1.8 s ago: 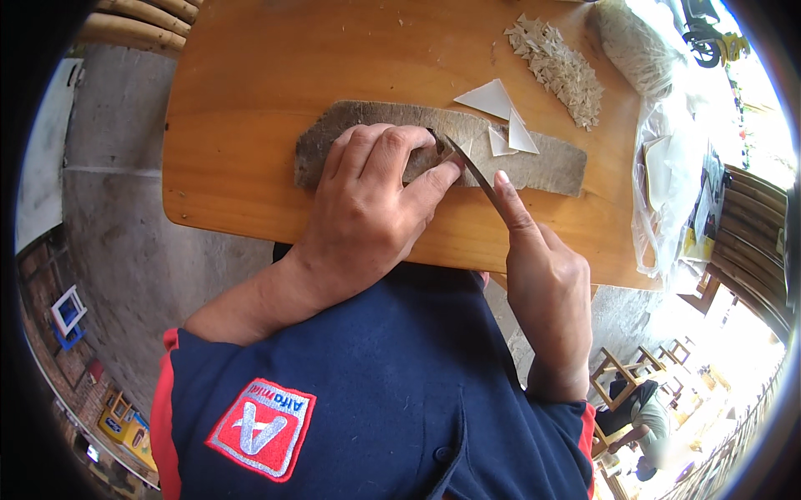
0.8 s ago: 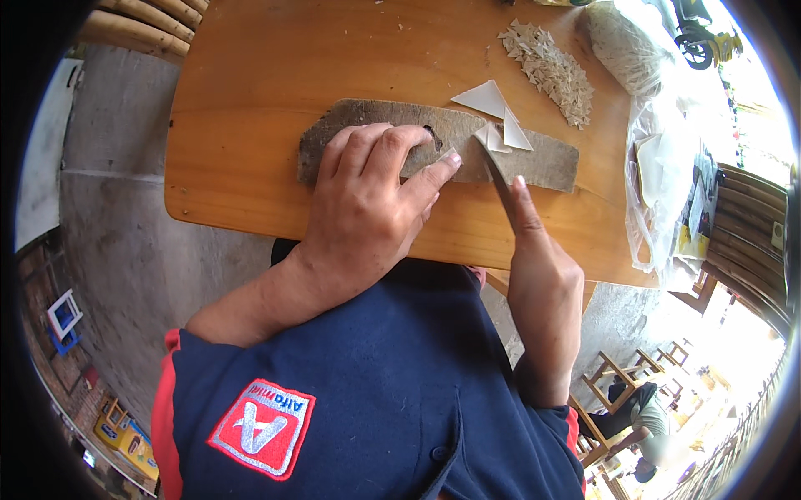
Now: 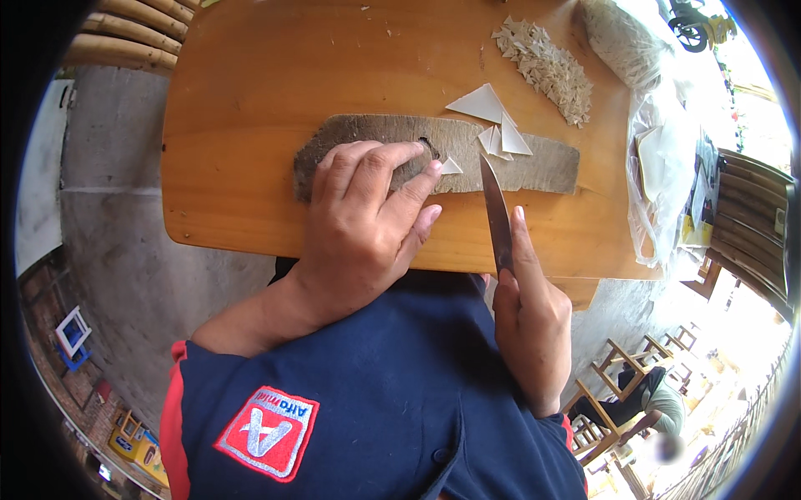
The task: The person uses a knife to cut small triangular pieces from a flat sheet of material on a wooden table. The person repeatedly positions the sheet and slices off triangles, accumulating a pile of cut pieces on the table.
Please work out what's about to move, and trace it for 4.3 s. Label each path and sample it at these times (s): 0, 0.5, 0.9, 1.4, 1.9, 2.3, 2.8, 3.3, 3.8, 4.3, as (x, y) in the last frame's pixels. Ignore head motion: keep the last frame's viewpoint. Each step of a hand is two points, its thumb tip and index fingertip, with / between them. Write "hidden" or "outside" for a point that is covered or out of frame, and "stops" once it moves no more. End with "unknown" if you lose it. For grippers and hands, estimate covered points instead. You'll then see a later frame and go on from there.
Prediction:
knife: (498, 219) (482, 199) (486, 199) (486, 197) (500, 210) (497, 198) (499, 214) (501, 186) (502, 190) (509, 205)
small white triangular piece: (451, 166) (448, 160) (451, 163) (454, 163) (465, 156) (475, 144) hidden hidden hidden hidden
left hand: (423, 208)/(435, 167) (429, 213)/(443, 166) (426, 211)/(440, 169) (423, 209)/(438, 168) (431, 201)/(442, 165) (435, 171)/(447, 155) (435, 173)/(458, 151) (432, 195)/(454, 163) stops
right hand: (508, 277)/(513, 209) (514, 258)/(497, 191) (523, 255)/(496, 189) (532, 266)/(500, 189) (526, 264)/(512, 204) (519, 250)/(514, 190) (515, 266)/(515, 205) (542, 234)/(513, 180) (543, 237)/(514, 181) (545, 254)/(523, 198)

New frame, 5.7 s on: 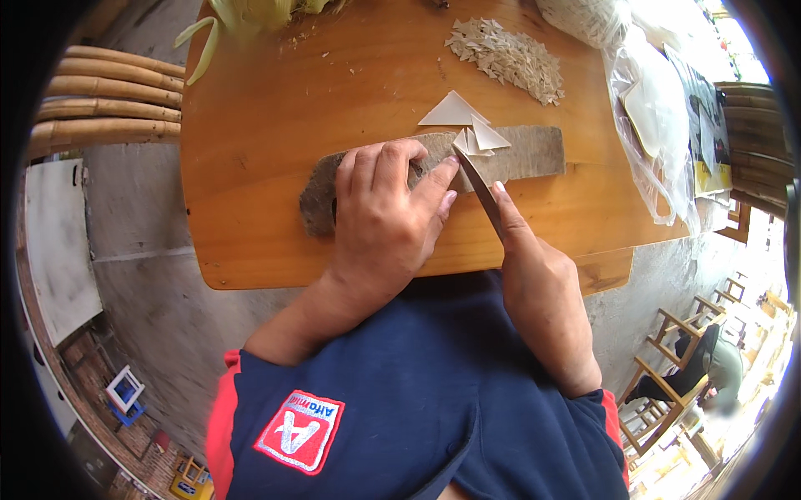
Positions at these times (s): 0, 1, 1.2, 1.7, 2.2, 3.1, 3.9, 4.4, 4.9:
knife: (484, 195) (508, 205) (507, 198) (481, 190) (501, 179) (482, 184) (492, 196) (502, 193) (482, 189)
left hand: (439, 197)/(451, 162) (454, 160)/(447, 128) (460, 140)/(449, 119) (431, 135)/(428, 129) (441, 159)/(444, 140) (436, 192)/(443, 160) (431, 199)/(441, 165) (430, 203)/(443, 164) (429, 206)/(439, 169)
right hand: (515, 256)/(499, 185) (529, 249)/(519, 191) (530, 243)/(517, 187) (519, 234)/(493, 178) (532, 222)/(512, 173) (518, 228)/(491, 174) (526, 246)/(501, 183) (538, 239)/(510, 181) (529, 242)/(490, 179)

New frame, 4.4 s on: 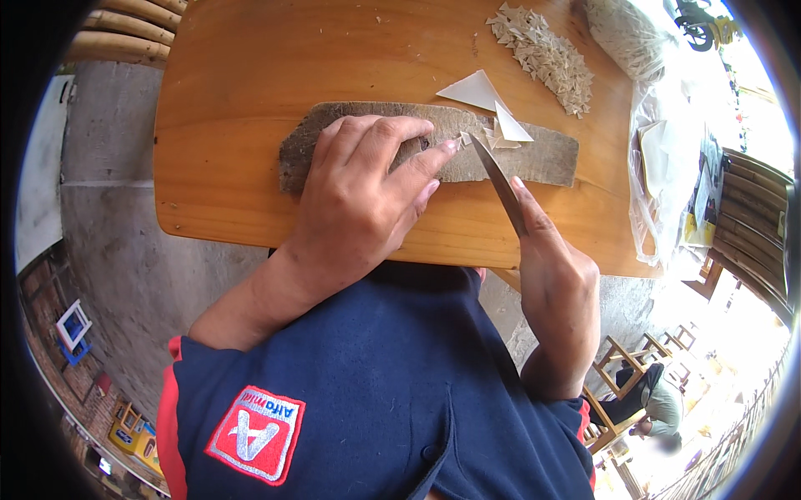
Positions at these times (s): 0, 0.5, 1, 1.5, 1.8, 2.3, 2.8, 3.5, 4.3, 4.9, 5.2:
knife: (503, 190) (482, 180) (510, 205) (508, 191) (503, 177) (506, 176) (513, 193) (540, 215) (548, 224) (466, 186) (563, 137)
medium white triangular piece: (511, 126) (511, 126) (511, 126) (511, 126) (511, 126) (511, 126) (511, 126) (508, 124) (539, 147) stops
small white triangular piece: hidden hidden hidden hidden hidden hidden hidden hidden (498, 121) (466, 98) (438, 119)
left hand: (425, 182)/(452, 144) (422, 185)/(446, 148) (443, 168)/(464, 127) (443, 171)/(466, 136) (443, 174)/(465, 139) (436, 175)/(462, 142) (440, 171)/(460, 141) (500, 142)/(517, 109) (487, 131)/(487, 108) (445, 91)/(454, 83) (417, 119)/(428, 108)
right hand: (527, 246)/(516, 180) (517, 247)/(496, 173) (524, 260)/(526, 193) (526, 242)/(519, 184) (533, 230)/(514, 174) (540, 230)/(514, 167) (544, 240)/(524, 190) (546, 255)/(551, 212) (548, 265)/(553, 223) (514, 225)/(488, 176) (571, 182)/(570, 130)

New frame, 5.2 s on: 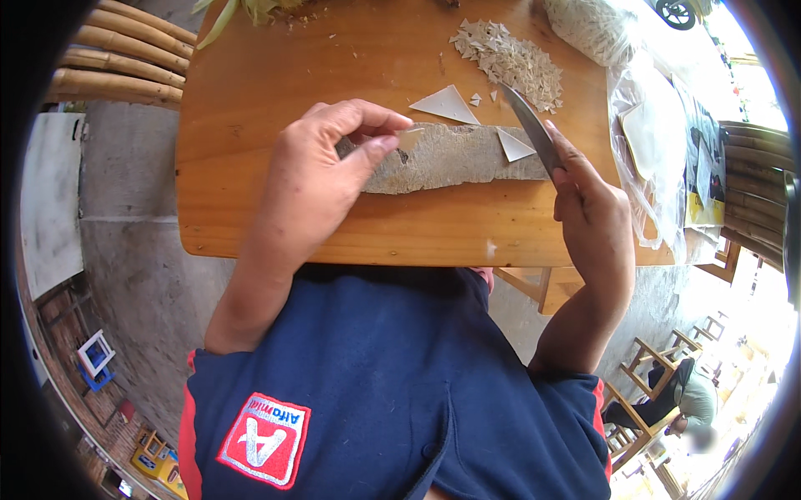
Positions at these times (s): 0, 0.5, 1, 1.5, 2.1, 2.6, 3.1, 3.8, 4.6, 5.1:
knife: (538, 135) (614, 199) (603, 238) (614, 269) (622, 302) (604, 281) (589, 240) (510, 174) (470, 186) (455, 185)
small white triangular piece: (408, 134) (439, 135) (444, 143) (443, 141) (443, 141) (443, 141) (443, 141) (443, 141) (434, 147) (431, 146)
left hand: (395, 138)/(404, 127) (426, 141)/(434, 124) (424, 142)/(436, 122) (403, 130)/(407, 105) (380, 124)/(393, 98) (434, 176)/(452, 161) (549, 464)/(583, 449) (429, 166)/(424, 122) (411, 192)/(434, 150) (409, 194)/(431, 152)
right hand: (554, 177)/(544, 127) (596, 228)/(600, 196) (592, 265)/(598, 236) (598, 292)/(606, 268) (607, 318)/(612, 299) (590, 303)/(596, 281) (574, 272)/(578, 242) (532, 222)/(524, 167) (495, 245)/(483, 168) (469, 254)/(468, 169)

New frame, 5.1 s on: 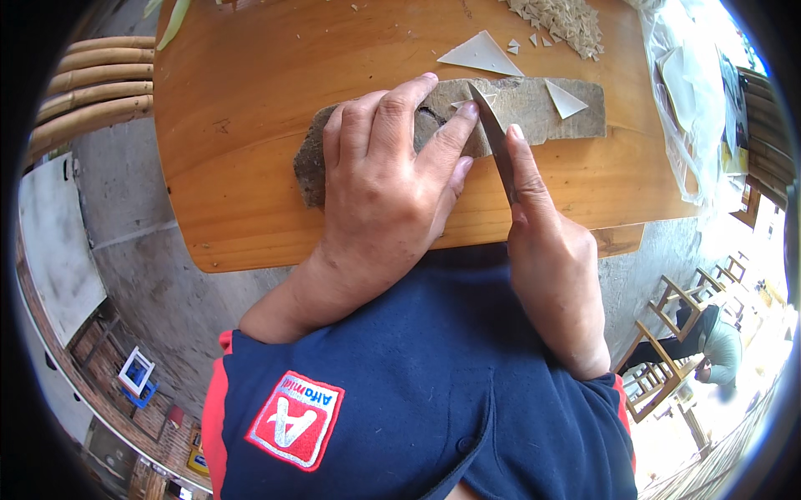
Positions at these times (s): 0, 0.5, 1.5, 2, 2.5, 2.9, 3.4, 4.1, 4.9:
knife: (498, 146) (502, 165) (512, 131) (499, 128) (519, 155) (531, 150) (507, 144) (550, 173) (511, 151)
small white triangular piece: (468, 105) (480, 105) (493, 93) stops
left hand: (445, 160)/(468, 111) (449, 152)/(459, 99) (450, 166)/(467, 113) (447, 166)/(462, 115) (450, 168)/(464, 111) (451, 168)/(468, 114) (440, 172)/(462, 123) (457, 163)/(477, 115) (448, 144)/(466, 103)
right hand: (518, 220)/(515, 128) (523, 247)/(522, 151) (567, 191)/(524, 129) (563, 202)/(511, 126) (557, 217)/(531, 148) (569, 213)/(537, 146) (560, 212)/(519, 140) (572, 228)/(561, 162) (544, 210)/(525, 139)

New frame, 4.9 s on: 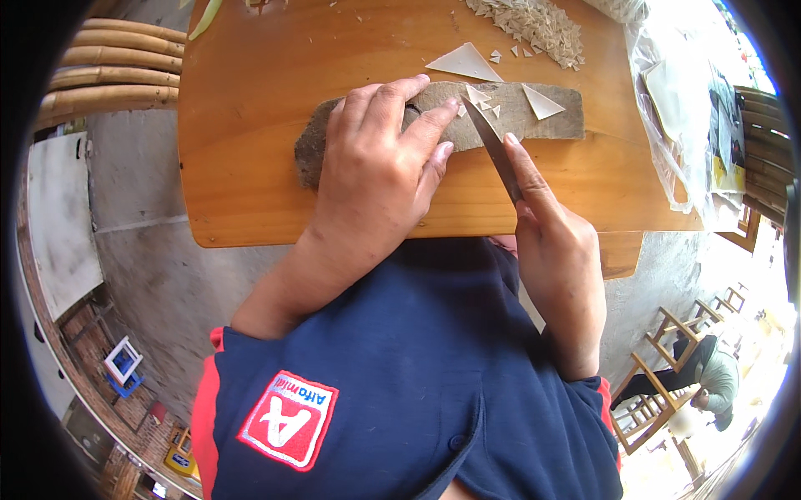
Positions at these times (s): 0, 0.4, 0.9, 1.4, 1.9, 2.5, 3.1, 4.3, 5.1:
knife: (496, 152) (483, 149) (469, 140) (486, 165) (493, 158) (527, 138) (525, 140) (500, 160) (498, 154)
left hand: (437, 144)/(454, 106) (438, 154)/(454, 114) (439, 158)/(451, 113) (433, 141)/(455, 100) (461, 92)/(461, 74) (456, 110)/(453, 95) (451, 130)/(467, 101) (447, 148)/(469, 112) (447, 160)/(469, 119)
right hand: (528, 211)/(507, 139) (510, 217)/(497, 138) (496, 233)/(486, 144) (508, 235)/(505, 155) (514, 223)/(504, 149) (545, 199)/(539, 127) (550, 197)/(535, 134) (520, 243)/(521, 152) (525, 224)/(512, 149)

